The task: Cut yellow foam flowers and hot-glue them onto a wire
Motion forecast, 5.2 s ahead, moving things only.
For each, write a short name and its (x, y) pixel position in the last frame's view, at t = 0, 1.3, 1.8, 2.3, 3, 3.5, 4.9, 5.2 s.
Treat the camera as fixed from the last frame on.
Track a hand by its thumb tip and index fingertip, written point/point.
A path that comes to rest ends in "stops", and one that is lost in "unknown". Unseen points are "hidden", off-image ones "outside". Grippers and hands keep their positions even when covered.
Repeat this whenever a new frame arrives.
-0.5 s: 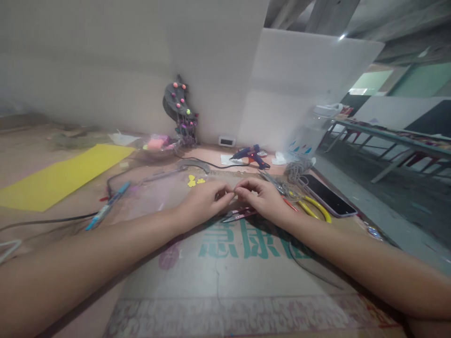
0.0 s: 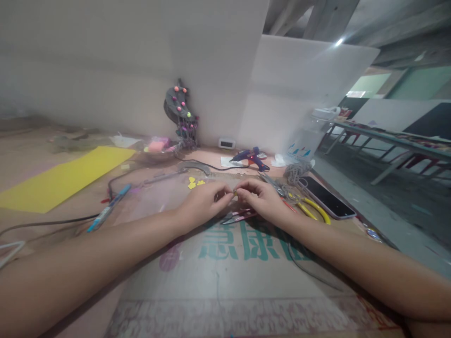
left hand: (232, 195)/(229, 200) (231, 192)/(229, 198) (231, 192)/(229, 198) (231, 192)/(229, 198) (232, 194)/(230, 199) (232, 195)/(230, 200) (233, 191)/(230, 195) (229, 186)/(230, 193)
right hand: (237, 191)/(235, 193) (245, 178)/(242, 182) (241, 184)/(241, 190) (241, 183)/(238, 195) (237, 190)/(235, 195) (237, 189)/(237, 196) (233, 194)/(230, 199) (235, 193)/(233, 198)

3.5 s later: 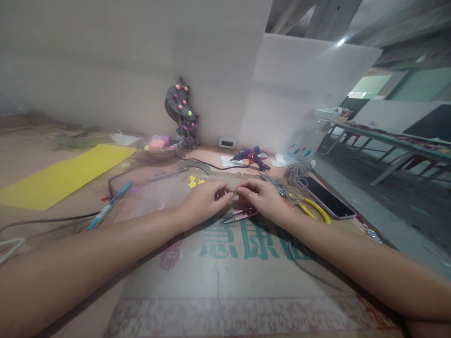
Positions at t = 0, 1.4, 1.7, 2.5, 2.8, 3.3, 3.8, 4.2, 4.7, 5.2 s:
left hand: (233, 194)/(230, 199) (234, 190)/(231, 195) (230, 185)/(230, 193) (232, 188)/(230, 193) (232, 190)/(230, 195) (233, 190)/(231, 195) (230, 186)/(229, 195) (232, 189)/(229, 195) (231, 187)/(229, 192) (229, 187)/(226, 192)

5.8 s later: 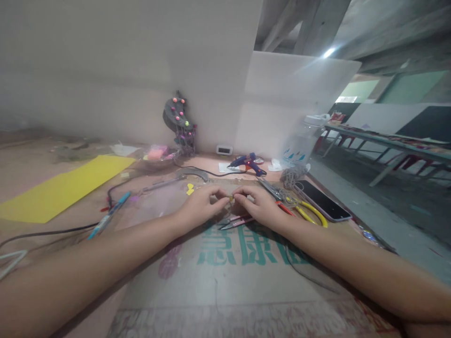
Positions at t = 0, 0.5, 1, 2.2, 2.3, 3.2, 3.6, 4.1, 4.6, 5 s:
left hand: (228, 199)/(226, 203) (230, 197)/(230, 196) (228, 197)/(226, 203) (222, 193)/(225, 190) (220, 194)/(225, 192) (225, 193)/(226, 200) (221, 195)/(227, 195) (228, 200)/(229, 202) (230, 199)/(228, 203) (225, 193)/(224, 195)
right hand: (235, 195)/(231, 200) (234, 197)/(231, 200) (232, 202)/(229, 205) (232, 201)/(231, 205) (232, 201)/(231, 205) (234, 196)/(233, 200) (233, 198)/(231, 201) (232, 198)/(232, 202) (233, 198)/(232, 201) (230, 207)/(232, 208)

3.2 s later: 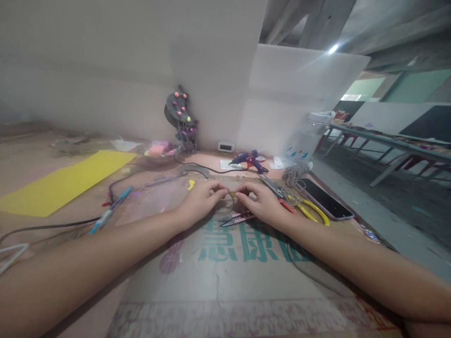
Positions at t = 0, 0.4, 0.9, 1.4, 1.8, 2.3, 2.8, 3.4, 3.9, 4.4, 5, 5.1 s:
pink thread snips: (237, 220) (237, 220) (237, 220) (237, 220) (237, 220) (233, 223) (245, 188) (238, 193) stops
right hand: (236, 194)/(235, 197) (235, 195)/(233, 198) (234, 195)/(234, 199) (235, 195)/(234, 198) (232, 204)/(234, 205) (235, 224)/(225, 221) (243, 192)/(237, 185) (237, 197)/(232, 191) stops

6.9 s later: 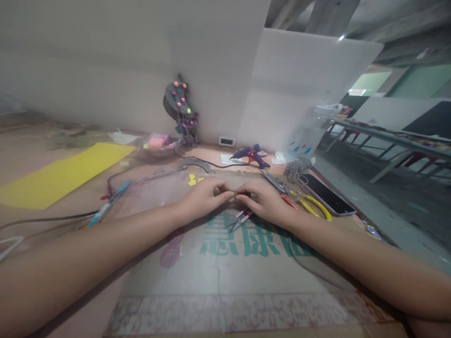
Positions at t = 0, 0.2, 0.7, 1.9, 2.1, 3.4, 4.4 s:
yellow foam flower on wire stem: (235, 195) (235, 195) (234, 196) (233, 191) (234, 191) (233, 185) (234, 190)
left hand: (233, 194)/(230, 199) (234, 195)/(232, 198) (232, 194)/(232, 200) (231, 189)/(227, 195) (231, 189)/(228, 195) (229, 184)/(228, 191) (231, 187)/(227, 198)

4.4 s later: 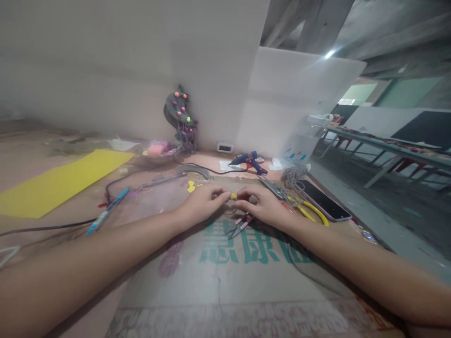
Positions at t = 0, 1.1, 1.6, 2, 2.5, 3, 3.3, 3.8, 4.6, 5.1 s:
yellow foam flower on wire stem: (233, 196) (232, 194) (233, 193) (233, 195) (228, 189) (226, 184) stops
blue hot glue gun: (247, 161) (247, 161) (246, 160) (258, 152) (270, 178) (260, 190) (257, 193) stops
left hand: (230, 194)/(226, 204) (230, 194)/(229, 197) (230, 194)/(229, 197) (230, 193)/(228, 199) (225, 186)/(224, 192) (222, 183)/(222, 189) stops
right hand: (235, 201)/(234, 201) (261, 172)/(261, 163) (250, 168)/(250, 164) (253, 160)/(253, 161) (261, 184)/(261, 189) (255, 197)/(254, 200) (252, 199)/(255, 200) (249, 201)/(250, 198) (249, 201)/(251, 198) (250, 201)/(254, 199)

